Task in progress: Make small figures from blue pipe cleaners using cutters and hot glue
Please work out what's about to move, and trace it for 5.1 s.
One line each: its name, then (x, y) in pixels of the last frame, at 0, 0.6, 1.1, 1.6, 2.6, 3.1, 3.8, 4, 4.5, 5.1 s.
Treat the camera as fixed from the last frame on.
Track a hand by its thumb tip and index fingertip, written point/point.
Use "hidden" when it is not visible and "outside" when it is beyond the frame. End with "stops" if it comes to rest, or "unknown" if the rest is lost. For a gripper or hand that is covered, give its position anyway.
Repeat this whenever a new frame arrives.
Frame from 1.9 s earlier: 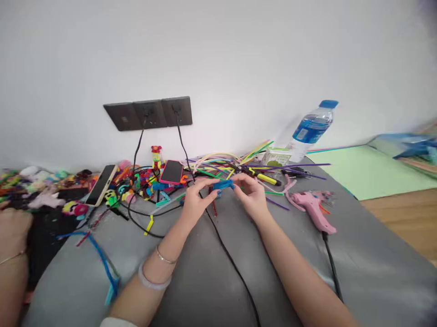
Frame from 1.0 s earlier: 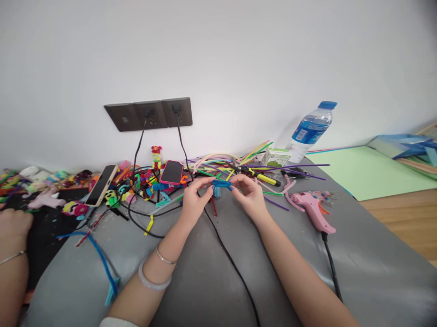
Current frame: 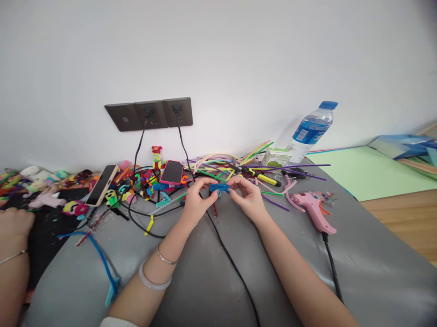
left hand: (215, 191)/(217, 184) (215, 192)/(218, 184) (216, 192)/(218, 185) (216, 192)/(218, 184) (216, 192)/(218, 179) (218, 189)/(218, 181) (224, 196)/(227, 188) (225, 199)/(227, 192) (227, 201)/(221, 194) (223, 198)/(220, 193)
right hand: (227, 188)/(227, 185) (227, 189)/(227, 186) (228, 190)/(228, 188) (228, 190)/(227, 188) (228, 192)/(228, 192) (221, 194)/(224, 192) (228, 190)/(223, 194) (227, 192)/(224, 193) (228, 196)/(222, 195) (226, 194)/(226, 192)

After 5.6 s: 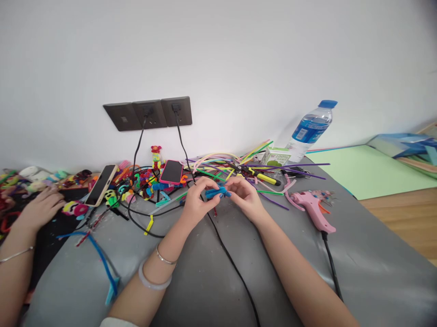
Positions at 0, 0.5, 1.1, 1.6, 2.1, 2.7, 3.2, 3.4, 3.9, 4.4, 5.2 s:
blue pipe cleaner figure: (217, 193) (217, 193) (220, 187) (215, 184) (215, 184) (217, 185) (221, 189) stops
pink hot glue gun: (311, 206) (311, 206) (311, 206) (311, 206) (312, 205) (330, 208) (314, 199) (290, 206) (277, 210) (275, 210) (274, 213)
left hand: (219, 194)/(218, 191) (222, 195)/(219, 192) (220, 191)/(217, 183) (216, 187)/(212, 178) (216, 186)/(211, 177) (218, 190)/(214, 181) (222, 194)/(218, 185) stops
right hand: (227, 192)/(226, 186) (227, 192)/(227, 189) (231, 188)/(232, 186) (242, 179)/(240, 174) (315, 206)/(326, 209) (329, 216)/(338, 216) (315, 209)/(279, 212) (295, 218)/(268, 219) (283, 220)/(263, 224) (278, 221)/(256, 220) (276, 225)/(266, 236)

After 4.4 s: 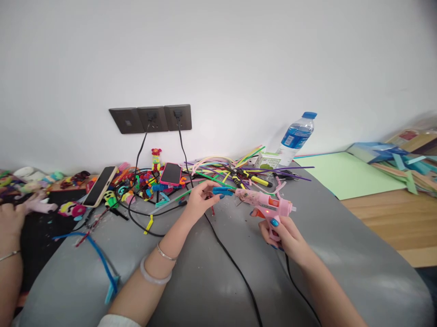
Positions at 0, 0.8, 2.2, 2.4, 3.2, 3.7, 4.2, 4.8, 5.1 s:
blue pipe cleaner figure: (223, 191) (221, 191) (219, 188) (218, 186) (212, 185) (213, 189) stops
pink hot glue gun: (268, 207) (268, 209) hidden (320, 203) (312, 204) stops
left hand: (222, 195)/(220, 188) (221, 194)/(218, 188) (220, 192)/(215, 184) (219, 191)/(213, 181) (214, 189)/(210, 183) (211, 193)/(211, 187) stops
right hand: (271, 216)/(251, 217) (269, 219)/(261, 231) unknown

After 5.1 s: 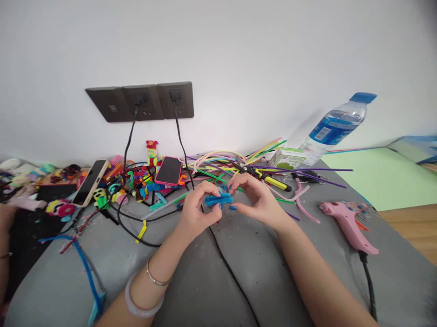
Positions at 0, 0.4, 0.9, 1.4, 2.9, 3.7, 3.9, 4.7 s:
left hand: (216, 205)/(218, 198) (215, 206)/(219, 199) (215, 208)/(220, 201) (217, 210)/(221, 201) (222, 204)/(221, 198) (221, 196)/(217, 190) (221, 196)/(217, 188) (224, 198)/(220, 193)
right hand: (230, 204)/(231, 193) (231, 200)/(230, 195) (233, 201)/(232, 199) (233, 205)/(232, 203) (234, 204)/(235, 202) (232, 197)/(236, 191) (233, 198)/(234, 193) (233, 199)/(235, 196)

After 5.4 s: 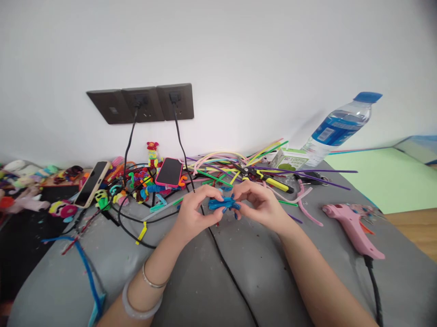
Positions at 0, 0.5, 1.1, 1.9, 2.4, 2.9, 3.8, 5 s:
blue pipe cleaner figure: (223, 203) (223, 207) (224, 207) (224, 200) (225, 200) (224, 200) (225, 193) (228, 196)
left hand: (222, 209)/(222, 203) (223, 212)/(223, 206) (224, 212)/(223, 207) (220, 204)/(222, 197) (220, 205)/(224, 198) (219, 206)/(223, 198) (216, 197)/(218, 185) (217, 200)/(220, 195)
right hand: (233, 205)/(234, 202) (234, 208)/(236, 204) (235, 208)/(237, 205) (237, 203)/(240, 200) (237, 202)/(240, 200) (236, 202)/(239, 202) (236, 195)/(237, 195) (236, 196)/(238, 195)

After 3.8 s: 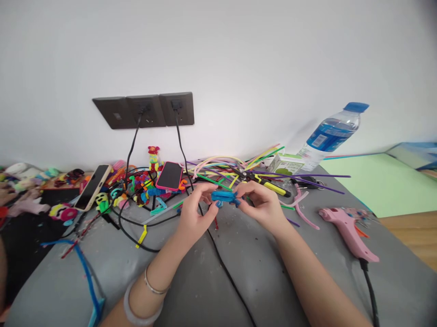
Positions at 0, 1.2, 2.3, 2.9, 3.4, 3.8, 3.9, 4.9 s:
blue pipe cleaner figure: (225, 196) (227, 199) (227, 199) (226, 205) (225, 207) (225, 208) (224, 208) (225, 203)
left hand: (216, 201)/(217, 189) (216, 203)/(220, 198) (217, 203)/(220, 198) (217, 209)/(221, 205) (216, 211)/(221, 207) (216, 213)/(224, 210) (216, 213)/(224, 211) (218, 212)/(226, 207)
right hand: (235, 199)/(236, 199) (235, 200)/(237, 199) (235, 199)/(238, 200) (235, 205)/(239, 204) (233, 206)/(237, 205) (234, 208)/(236, 208) (234, 209)/(236, 208) (235, 200)/(235, 196)

